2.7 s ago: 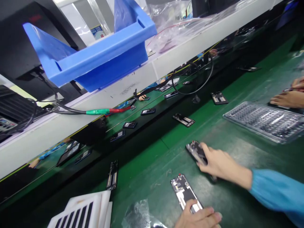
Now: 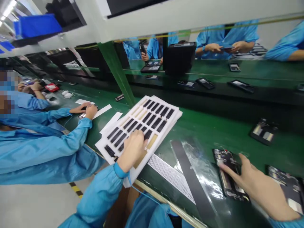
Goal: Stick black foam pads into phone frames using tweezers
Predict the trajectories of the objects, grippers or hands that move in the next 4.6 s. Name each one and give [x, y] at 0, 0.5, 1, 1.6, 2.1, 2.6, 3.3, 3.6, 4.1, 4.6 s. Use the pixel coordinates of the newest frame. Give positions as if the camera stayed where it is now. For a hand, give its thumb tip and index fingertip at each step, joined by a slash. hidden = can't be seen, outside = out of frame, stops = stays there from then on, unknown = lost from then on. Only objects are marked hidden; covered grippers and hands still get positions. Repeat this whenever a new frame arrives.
black tweezers: hidden [195, 136] [194, 137] [199, 138] [203, 148] [212, 151] [219, 157] [219, 157] [227, 163] [233, 175]
bunch of small black plastic parts: hidden [147, 145] [178, 194] [175, 147] [178, 147] [173, 146] [183, 153] [188, 156] [196, 162] [198, 170]
left hand: [145, 141]/[143, 138] [150, 148]/[148, 148] [179, 197]/[186, 197] [178, 145]/[176, 139] [173, 136]/[184, 145] [174, 140]/[176, 141] [188, 165]/[197, 158] [187, 165]/[197, 158] [201, 164]/[204, 165] [204, 173]/[207, 172]

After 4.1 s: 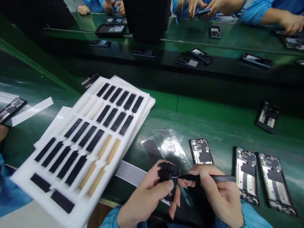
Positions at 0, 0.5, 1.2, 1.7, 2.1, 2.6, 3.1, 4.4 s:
black tweezers: [205, 178] [212, 202] outside [204, 193] [178, 188] [182, 193] [182, 191] [219, 144]
bunch of small black plastic parts: [168, 177] [169, 195] [161, 225] [133, 197] hidden hidden hidden [157, 191]
left hand: [173, 181]/[177, 180] [176, 203]/[180, 194] outside/[176, 221] [132, 203]/[134, 180] [143, 203]/[156, 184] [143, 205]/[158, 188] [143, 202]/[159, 186] [144, 197]/[157, 172]
right hand: [204, 174]/[192, 177] [207, 197]/[197, 199] outside [201, 188]/[192, 187] [173, 184]/[169, 184] [176, 190]/[172, 191] [177, 189]/[172, 190] [219, 137]/[209, 140]

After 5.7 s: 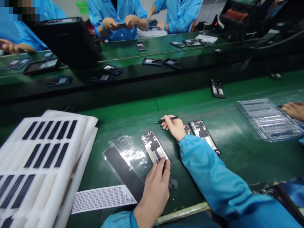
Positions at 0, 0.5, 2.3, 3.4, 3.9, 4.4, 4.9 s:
black tweezers: [167, 120] [166, 119] [130, 147] [110, 171] [109, 194] [131, 181] [142, 151]
bunch of small black plastic parts: [164, 168] [163, 165] outside [78, 190] [73, 210] [74, 209] [93, 196]
left hand: [157, 182]/[169, 161] [156, 174]/[167, 159] [98, 224]/[102, 214] [64, 184]/[90, 172] [60, 201]/[89, 188] [68, 199]/[82, 187] [116, 181]/[128, 159]
right hand: [165, 115]/[162, 120] [163, 115]/[160, 119] [130, 133]/[130, 144] [108, 167]/[105, 161] [105, 189]/[101, 177] [127, 173]/[124, 159] [137, 150]/[138, 152]

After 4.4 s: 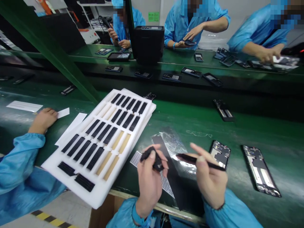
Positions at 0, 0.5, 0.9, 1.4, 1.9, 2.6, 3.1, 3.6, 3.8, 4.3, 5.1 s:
black tweezers: [200, 162] [192, 146] [191, 146] [204, 159] [210, 169] [178, 157] [183, 172] [179, 176] [180, 176] [186, 174] [185, 175]
bunch of small black plastic parts: [153, 159] [162, 159] [168, 159] [174, 159] [181, 174] [144, 174] hidden hidden hidden hidden hidden
left hand: [153, 151]/[156, 148] [161, 160]/[173, 147] [163, 159]/[173, 148] [176, 157]/[178, 154] [186, 176]/[188, 173] [140, 180]/[145, 166] [147, 194]/[161, 178] [150, 199]/[161, 182] [147, 199]/[160, 182] [147, 197]/[162, 178] [151, 193]/[165, 179]
right hand: [198, 154]/[192, 144] [190, 143]/[185, 146] [189, 143]/[184, 146] [204, 155]/[195, 156] [208, 166]/[199, 168] [179, 152]/[174, 154] [180, 167]/[176, 171] [177, 173]/[172, 176] [177, 174]/[172, 176] [185, 173]/[178, 174] [182, 175]/[176, 174]

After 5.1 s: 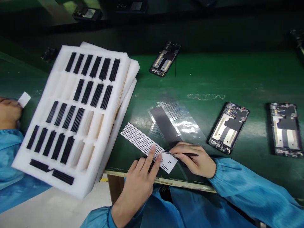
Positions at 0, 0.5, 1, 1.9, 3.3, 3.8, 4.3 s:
black tweezers: [181, 154] [174, 157] [273, 105] [279, 109] hidden hidden hidden
bunch of small black plastic parts: hidden hidden [140, 147] [209, 139] [168, 128] [144, 150] [128, 163]
black phone frame: [229, 127] [229, 127] [229, 127] [229, 123] [248, 125] outside outside
black phone frame: [165, 59] [165, 59] [165, 59] [165, 59] [165, 59] [212, 38] [228, 104]
left hand: [145, 170]/[159, 155] [146, 172]/[160, 156] [151, 152]/[146, 140] [199, 144]/[222, 141] [180, 123]/[177, 103] unknown
right hand: [178, 154]/[169, 154] [172, 158]/[160, 154] [282, 99]/[263, 98] [277, 103]/[261, 101] [227, 132]/[233, 125] [202, 46]/[223, 42] [209, 95]/[231, 87]

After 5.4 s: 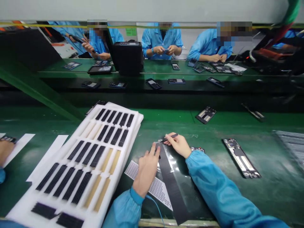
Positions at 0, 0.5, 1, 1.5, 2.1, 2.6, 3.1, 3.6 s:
black tweezers: [167, 138] [183, 145] [172, 146] [182, 155] [182, 172] [174, 179] [176, 186] [179, 182]
bunch of small black plastic parts: [157, 149] [150, 158] [151, 162] [153, 166] [155, 184] [148, 187] [146, 203] hidden
black foam strip on clear film: [172, 182] [175, 172] [171, 186] stops
left hand: [149, 160]/[159, 148] [154, 155]/[155, 150] [157, 176]/[162, 162] [151, 157]/[160, 156] [151, 173]/[163, 171] [149, 177]/[155, 174] [138, 216]/[152, 194] [148, 213]/[160, 191]
right hand: [166, 135]/[165, 139] [181, 142]/[176, 143] [170, 142]/[166, 145] [181, 149]/[173, 150] [179, 168]/[170, 163] [169, 176]/[161, 172] [174, 183]/[170, 187] [176, 180]/[172, 183]

